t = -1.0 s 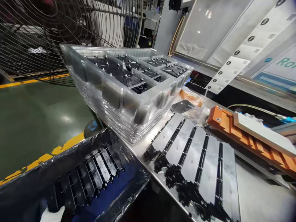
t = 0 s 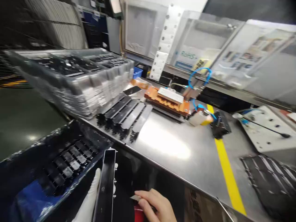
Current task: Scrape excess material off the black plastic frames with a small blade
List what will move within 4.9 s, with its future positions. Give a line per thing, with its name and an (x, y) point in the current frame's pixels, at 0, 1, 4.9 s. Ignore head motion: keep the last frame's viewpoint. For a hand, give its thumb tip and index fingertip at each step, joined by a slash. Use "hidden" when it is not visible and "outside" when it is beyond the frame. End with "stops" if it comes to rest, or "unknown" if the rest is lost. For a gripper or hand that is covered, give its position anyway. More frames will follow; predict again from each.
small scraping blade: (138, 199) (149, 185) (165, 199)
black plastic frame with grey panel: (106, 186) (129, 187) hidden
left hand: (104, 171)/(112, 171) (126, 177)/(130, 176) unknown
right hand: (140, 203)/(133, 196) (151, 187)/(145, 188) (163, 201)/(160, 213)

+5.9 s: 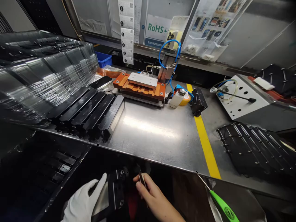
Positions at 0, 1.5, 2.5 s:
small scraping blade: (142, 179) (137, 183) (130, 204)
black plastic frame with grey panel: (103, 197) (89, 196) (95, 196)
left hand: (99, 198)/(101, 176) (88, 191)/(109, 171) (89, 194)/(112, 172)
right hand: (135, 186)/(132, 184) (132, 186)/(129, 175) (126, 192)/(121, 213)

